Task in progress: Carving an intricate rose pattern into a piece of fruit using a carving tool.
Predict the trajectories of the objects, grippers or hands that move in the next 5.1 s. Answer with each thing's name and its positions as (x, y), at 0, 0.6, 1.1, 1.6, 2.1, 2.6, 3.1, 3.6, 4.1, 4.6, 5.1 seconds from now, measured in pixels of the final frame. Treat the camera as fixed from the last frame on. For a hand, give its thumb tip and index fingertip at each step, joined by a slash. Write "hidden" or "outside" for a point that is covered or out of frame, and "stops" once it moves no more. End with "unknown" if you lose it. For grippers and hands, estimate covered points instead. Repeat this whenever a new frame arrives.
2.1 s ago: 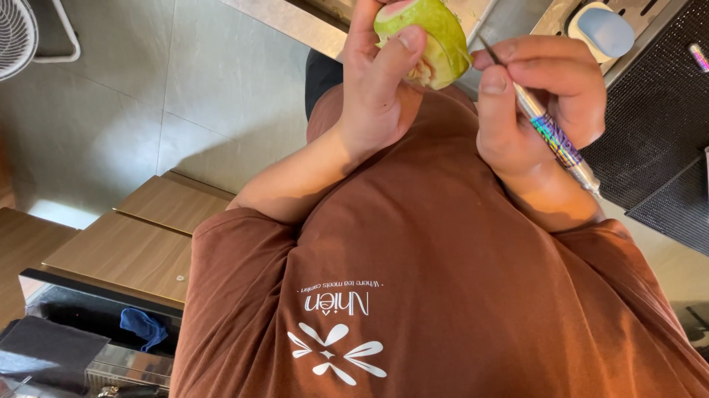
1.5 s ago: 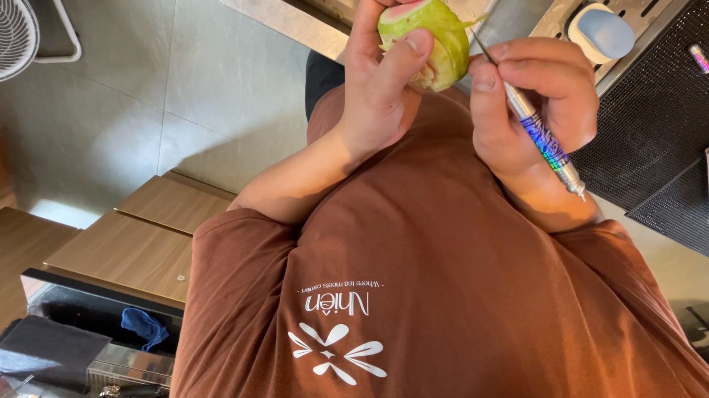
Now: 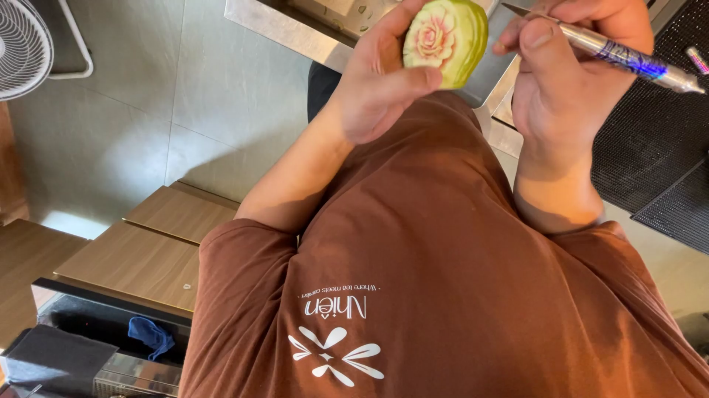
green guava carved with a rose: (445, 42) (440, 41) (426, 57) (415, 57) (428, 81) (434, 88) (434, 94) (434, 93) (438, 91) stops
silver carving knife with iridescent grip: (607, 50) (585, 66) (592, 91) (566, 112) (578, 112) (562, 134) (563, 137) (555, 144) (552, 149) (554, 152) (558, 155)
left hand: (430, 70)/(440, 8) (391, 23)/(436, 11) (393, 3)/(456, 24) (380, 9)/(429, 13) (411, 21)/(460, 43) (434, 20)/(499, 36) (441, 32)/(500, 38) (435, 42)/(490, 33) (439, 38)/(490, 30) stops
right hand: (539, 27)/(564, 17) (524, 49)/(544, 35) (519, 56)/(550, 42) (513, 43)/(547, 49) (482, 91)/(506, 76) (461, 107)/(480, 96) (456, 105)/(475, 94) (456, 113)/(467, 95) (448, 103)/(469, 93) (454, 106)/(471, 95) (458, 114)/(476, 100)

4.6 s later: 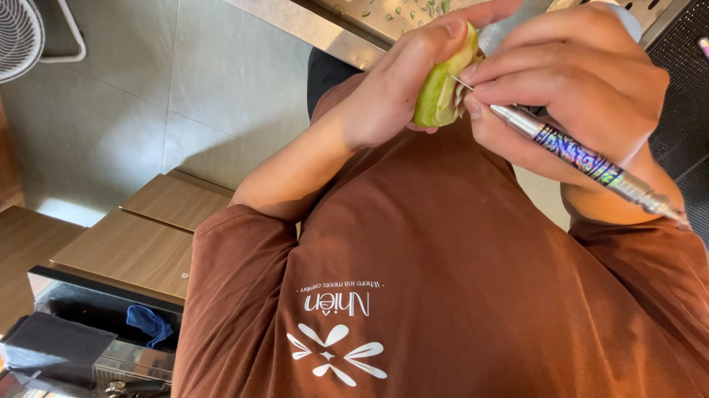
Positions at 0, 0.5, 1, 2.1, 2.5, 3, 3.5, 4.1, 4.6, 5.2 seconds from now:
green guava carved with a rose: (445, 78) (449, 80) (451, 77) (455, 67) (456, 64) (456, 61) (454, 47) (481, 34) stops
silver carving knife with iridescent grip: (571, 149) (575, 153) (576, 154) (569, 153) (567, 148) (566, 144) (610, 155) (640, 129) (631, 148) (630, 138)
left hand: (450, 24)/(504, 12) (452, 29)/(503, 13) (452, 28)/(500, 7) (438, 27)/(483, 19) (437, 24)/(482, 29) (434, 17)/(475, 47) (419, 17)/(463, 18) (450, 89)/outside (464, 111)/outside (461, 108)/outside
right hand: (463, 98)/(484, 86) (468, 107)/(490, 92) (470, 94)/(496, 88) (473, 85)/(497, 86) (477, 83)/(499, 83) (473, 83)/(495, 83) (498, 114)/(529, 99) (553, 81)/(593, 68) (527, 101)/(557, 88) (523, 95)/(546, 86)

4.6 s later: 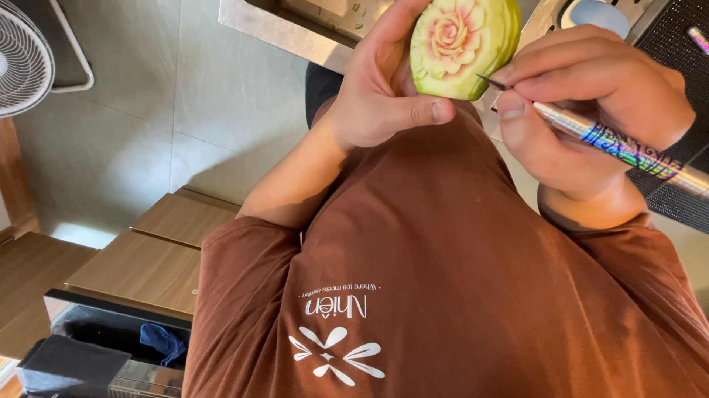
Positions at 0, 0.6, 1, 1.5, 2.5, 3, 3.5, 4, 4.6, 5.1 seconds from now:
green guava carved with a rose: (463, 42) (460, 43) (458, 43) (454, 42) (453, 38) (448, 36) (443, 31) (434, 33) (435, 58) (443, 77)
silver carving knife with iridescent grip: (607, 139) (604, 130) (607, 120) (616, 93) (617, 59) (607, 54) (600, 95) (616, 92) (577, 128) (563, 136)
left hand: (450, 113)/(441, 0) (446, 110)/(439, 6) (452, 114)/(436, 5) (453, 112)/(427, 2) (455, 104)/outside (456, 96)/outside (452, 96)/outside (391, 60)/(419, 4) outside/(461, 16) (430, 5)/(474, 65)
right hand: (505, 100)/(532, 85) (500, 94)/(521, 84) (502, 89)/(525, 81) (510, 85)/(532, 77) (516, 66)/(533, 69) (513, 60)/(523, 51) (511, 54)/(533, 57) (550, 93)/(558, 69) (479, 93)/(500, 77) (465, 116)/(477, 96)

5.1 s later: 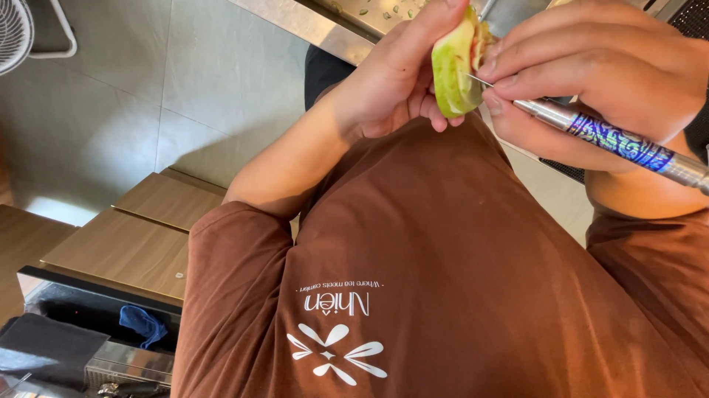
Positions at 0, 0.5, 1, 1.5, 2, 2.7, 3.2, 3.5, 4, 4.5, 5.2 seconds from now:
green guava carved with a rose: (460, 63) (460, 62) (460, 65) (460, 63) (461, 61) (462, 61) (462, 59) (465, 46) (480, 47) (473, 44) (469, 42)
silver carving knife with iridescent grip: (593, 132) (588, 135) (588, 145) (585, 158) (582, 158) (586, 162) (598, 167) (665, 157) (641, 148) (628, 143) (634, 127)
left hand: outside/(492, 53) outside/(492, 56) outside/(500, 52) outside/(518, 38) outside/(515, 25) outside/(515, 17) outside/(509, 29) (402, 58)/outside (451, 116)/outside (444, 109)/outside (449, 114)/outside
right hand: (485, 106)/(503, 83) (473, 97)/(497, 76) (481, 107)/(497, 92) (473, 105)/(498, 98) (480, 91)/(505, 97) (483, 87)/(505, 91) (519, 103)/(524, 94) (558, 128)/(610, 115) (539, 96)/(580, 87) (524, 96)/(560, 85) (532, 90)/(566, 84)

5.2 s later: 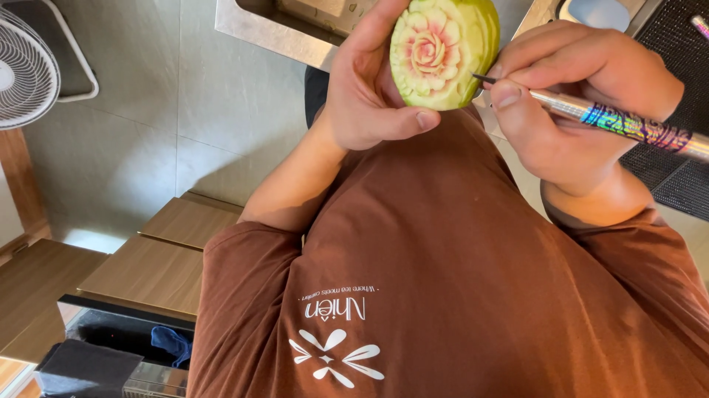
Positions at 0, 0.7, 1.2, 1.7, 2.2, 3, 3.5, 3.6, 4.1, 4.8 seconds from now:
green guava carved with a rose: (443, 51) (441, 46) (442, 46) (437, 41) (436, 40) (427, 32) (410, 33) stops
silver carving knife with iridescent grip: (604, 118) (606, 86) (609, 70) (600, 104) (573, 126) (591, 120) (627, 79) (617, 80) (546, 122) (521, 133)
left hand: (431, 119)/(413, 1) (433, 110)/outside (435, 107)/outside (434, 101)/outside (435, 102)/outside (415, 77)/(404, 2) (354, 25)/(412, 12) (354, 22)/(426, 19) (362, 28)/(397, 13) (382, 43)/(391, 9)
right hand: (503, 91)/(534, 83) (505, 74)/(529, 73) (507, 67)/(527, 56) (499, 60)/(530, 54) (490, 77)/(522, 72) (523, 52)/(559, 53) (551, 47)/(566, 35) (549, 60)/(563, 44) (467, 79)/(493, 77) (465, 67)/(489, 70)

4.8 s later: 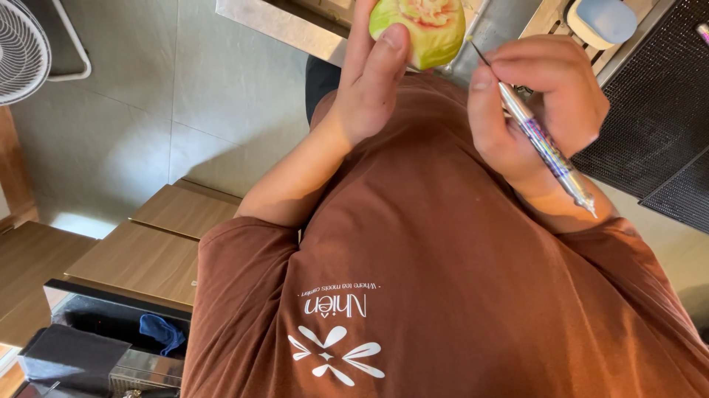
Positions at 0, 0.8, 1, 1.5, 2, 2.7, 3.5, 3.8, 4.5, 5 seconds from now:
green guava carved with a rose: (423, 23) (416, 35) (421, 47) (434, 53) (434, 56) (434, 54) (433, 47) (432, 48) (454, 58) (453, 57)
silver carving knife with iridescent grip: (533, 132) (595, 100) (580, 114) (560, 124) (556, 128) (552, 134) (553, 135) (602, 136) (614, 130) (612, 125)
left hand: (392, 33)/outside (380, 20)/outside (369, 4)/(436, 38) (403, 0)/(460, 43) (409, 1)/(456, 53) outside/(458, 28) (392, 3)/(455, 36) (385, 7)/(453, 50) (434, 121)/outside (434, 122)/outside
right hand: (478, 61)/(505, 65) (505, 49)/(531, 45) (476, 83)/(502, 69) (459, 101)/(473, 83) (452, 97)/(471, 84) (451, 94)/(477, 86) (453, 83)/(478, 81) (487, 102)/(508, 82) (516, 86)/(549, 83) (516, 83)/(545, 77)

